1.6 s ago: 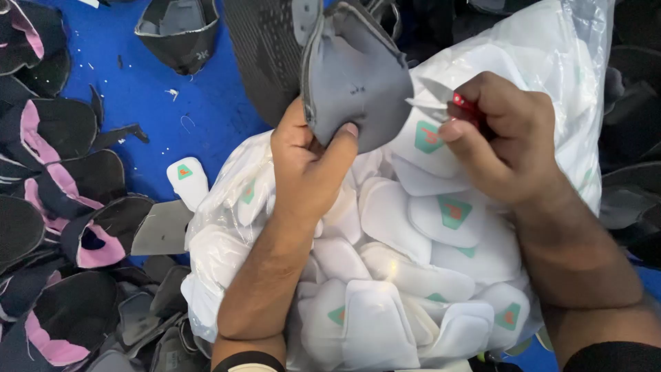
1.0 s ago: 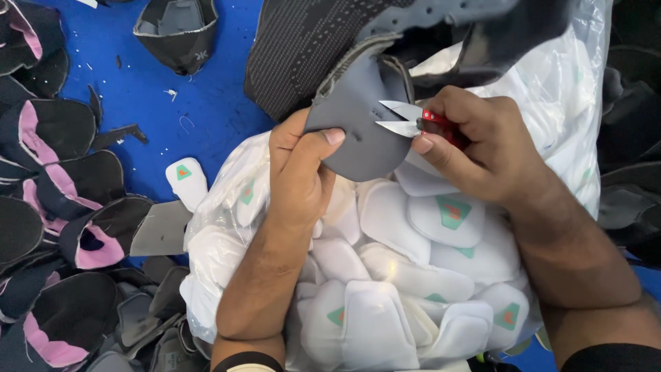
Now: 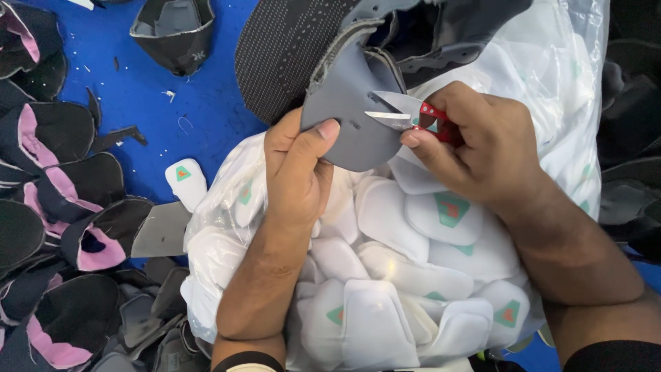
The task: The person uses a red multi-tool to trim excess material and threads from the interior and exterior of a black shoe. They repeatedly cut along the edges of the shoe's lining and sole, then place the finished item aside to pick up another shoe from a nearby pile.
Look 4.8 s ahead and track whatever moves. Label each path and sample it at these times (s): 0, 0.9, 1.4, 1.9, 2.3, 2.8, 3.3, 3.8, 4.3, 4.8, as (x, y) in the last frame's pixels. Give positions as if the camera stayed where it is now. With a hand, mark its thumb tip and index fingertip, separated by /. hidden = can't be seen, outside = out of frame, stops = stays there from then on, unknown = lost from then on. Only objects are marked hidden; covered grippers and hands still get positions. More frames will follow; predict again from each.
red thread snips: (418, 116) (435, 112) (421, 121) (510, 74) (601, 25) (553, 12) (508, 76) (435, 159) (482, 153) (478, 233)
black knit shoe upper with grey lining: (356, 57) (350, 56) (351, 58) (333, 55) (353, 63) (378, 52) (403, 70) (320, 115) (326, 72) (390, 48)
left hand: (326, 128)/(344, 111) (310, 120)/(332, 102) (337, 123)/(366, 107) (270, 105)/(303, 92) (222, 110)/(265, 80) (350, 142)/(341, 88) (361, 143)/(365, 90) (341, 157)/(303, 116) (362, 147)/(314, 85) (378, 172)/(411, 130)
right hand: (403, 141)/(437, 125) (431, 130)/(446, 129) (416, 139)/(436, 131) (519, 84)/(503, 97) (560, 38)/(582, 13) (473, 83)/(501, 14) (455, 121)/(472, 32) (398, 192)/(408, 109) (415, 199)/(427, 88) (411, 210)/(421, 179)

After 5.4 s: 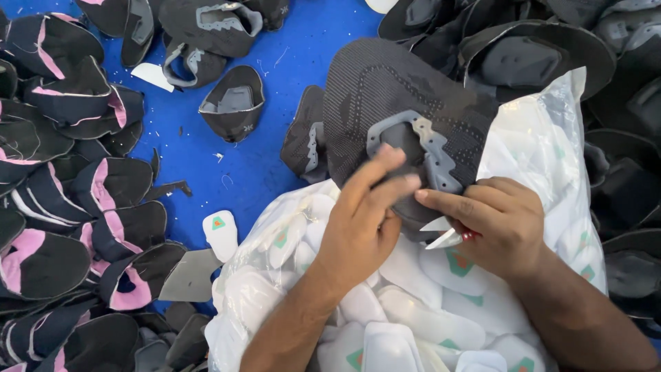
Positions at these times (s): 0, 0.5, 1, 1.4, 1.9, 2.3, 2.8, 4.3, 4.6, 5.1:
red thread snips: (454, 232) (435, 219) (446, 198) (542, 124) (499, 156) (502, 173) (495, 178) (420, 182) stops
black knit shoe upper with grey lining: (408, 134) (394, 121) (364, 127) (418, 151) (385, 141) (355, 141) (345, 134) (343, 140) (342, 137) (358, 141)
left hand: (386, 207)/(411, 178) (372, 174)/(355, 132) (353, 171)/(328, 128) (366, 197)/(379, 207) (311, 194)/(346, 151) (358, 170)/(347, 142) (358, 170)/(335, 136) (365, 191)/(352, 167) (363, 189)/(348, 167) (381, 201)/(377, 177)
right hand: (449, 215)/(431, 188) (433, 209)/(414, 185) (436, 203)/(424, 193) (587, 132)/(496, 136) (459, 168)/(446, 150) (447, 170)/(470, 143) (451, 170)/(435, 149) (410, 196)/(431, 180) (408, 199)/(430, 182) (411, 203)/(440, 194)

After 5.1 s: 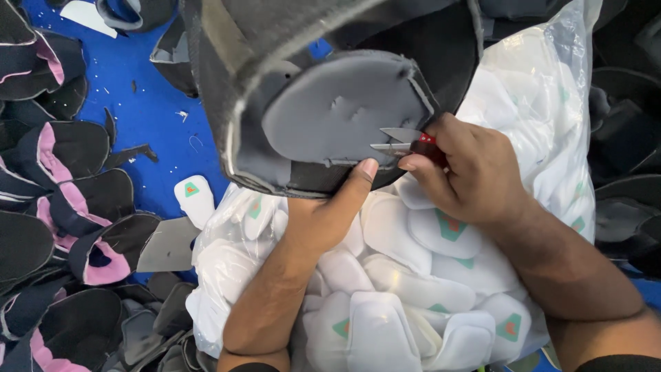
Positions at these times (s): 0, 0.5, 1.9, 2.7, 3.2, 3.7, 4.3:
red thread snips: (416, 145) (485, 123) (640, 55) (616, 48) (286, 22) (268, 79) outside
black knit shoe upper with grey lining: (336, 93) (319, 75) (423, 335) hidden hidden hidden hidden
black knit shoe upper with grey lining: hidden hidden (282, 78) (282, 78) (282, 78) (282, 78) (275, 23)
left hand: (366, 166)/(361, 137) (345, 163)/(319, 110) (397, 318)/(396, 310) (291, 112)/(285, 93) (264, 122)/(268, 115) (256, 120)/(263, 117) (242, 111)/(247, 108)
right hand: (403, 165)/(436, 153) (443, 127)/(459, 105) (650, 44)/(586, 79) (597, 47)/(551, 96) (273, 30)/(269, 35) (279, 82)/(241, 53) (301, 19)/(319, 8)

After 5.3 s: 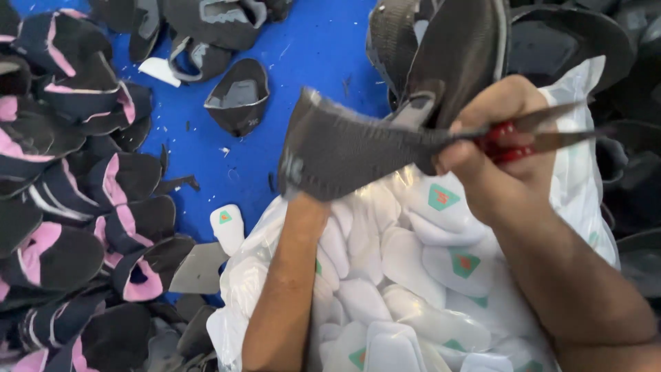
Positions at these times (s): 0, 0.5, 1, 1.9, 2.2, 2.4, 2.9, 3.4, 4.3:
red thread snips: (522, 136) (436, 141) (389, 113) (407, 115) (402, 121) (385, 127) (486, 83) (456, 92) (428, 179)
black knit shoe upper with grey lining: (346, 148) (282, 177) (257, 117) (239, 158) (245, 150) (254, 159) (332, 141) (359, 129) (342, 137)
black shoe upper with grey tongue: (449, 57) (412, 64) (357, 86) (379, 92) (387, 96) (400, 90) hidden hidden hidden
left hand: (315, 157)/(317, 127) (300, 170)/(299, 143) (266, 158)/(279, 122) (257, 184)/(264, 150) (255, 185)/(259, 145) (265, 188)/(269, 148) (304, 180)/(301, 146) (311, 174)/(337, 130) (324, 179)/(312, 154)
right hand: (435, 152)/(459, 135) (389, 154)/(386, 108) (401, 109)/(399, 116) (384, 131)/(409, 122) (381, 135)/(406, 121) (368, 142)/(390, 128) (502, 86)/(468, 90) (430, 94)/(415, 87) (421, 195)/(436, 172)

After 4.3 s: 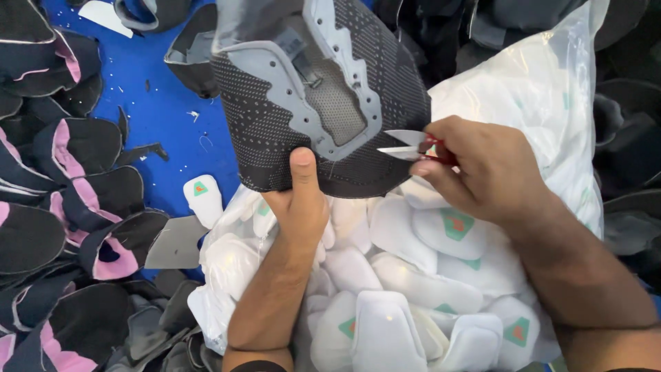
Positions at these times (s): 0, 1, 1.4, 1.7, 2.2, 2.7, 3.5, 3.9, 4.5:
red thread snips: (423, 147) (419, 149) (423, 166) (436, 159) (413, 159) (420, 170) (430, 162) (445, 155) (425, 145)
black knit shoe upper with grey lining: (320, 98) (323, 110) (354, 124) (339, 120) (334, 118) (294, 96) (361, 93) (380, 83) (346, 80)
left hand: (302, 153)/(285, 121) (308, 156)/(296, 123) (321, 160)/(320, 133) (306, 154)/(304, 127) (320, 160)/(312, 132) (347, 172)/(345, 150) (351, 181)/(372, 160) (365, 184)/(384, 164) (344, 172)/(351, 140)
right hand: (416, 167)/(433, 138) (408, 168)/(429, 150) (411, 184)/(434, 172) (428, 171)/(438, 150) (409, 177)/(436, 166) (404, 192)/(431, 162) (413, 181)/(445, 162) (427, 167)/(430, 151) (437, 163)/(447, 159)

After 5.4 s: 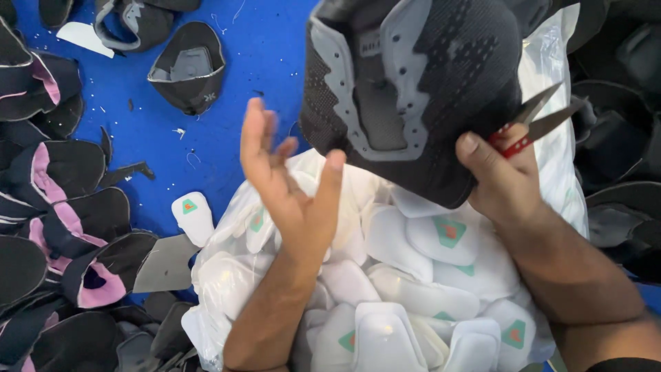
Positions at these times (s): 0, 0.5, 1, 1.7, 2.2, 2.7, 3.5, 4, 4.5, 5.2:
red thread snips: (522, 129) (470, 174) (476, 156) (513, 111) (502, 116) (491, 123) (485, 117) (499, 122) (418, 184) (450, 150)
black knit shoe upper with grey lining: (408, 93) (365, 130) (362, 122) (402, 97) (370, 99) (359, 97) (364, 98) (372, 93) (321, 129) (340, 115)
left hand: (341, 155)/(264, 116) (367, 172)/(336, 167) (350, 176)/(323, 161) (267, 131)/(260, 106) (296, 171)/(292, 112) (287, 164)/(293, 113) (298, 164)/(299, 115) (302, 145)/(301, 103) (262, 159)/(289, 119) (379, 200)/(374, 180)
right hand: (462, 141)/(440, 99) (426, 186)/(412, 171) (427, 171)/(404, 133) (470, 120)/(443, 73) (462, 129)/(435, 96) (449, 136)/(425, 95) (445, 137)/(424, 110) (447, 138)/(438, 108) (408, 166)/(383, 155) (423, 165)/(413, 142)

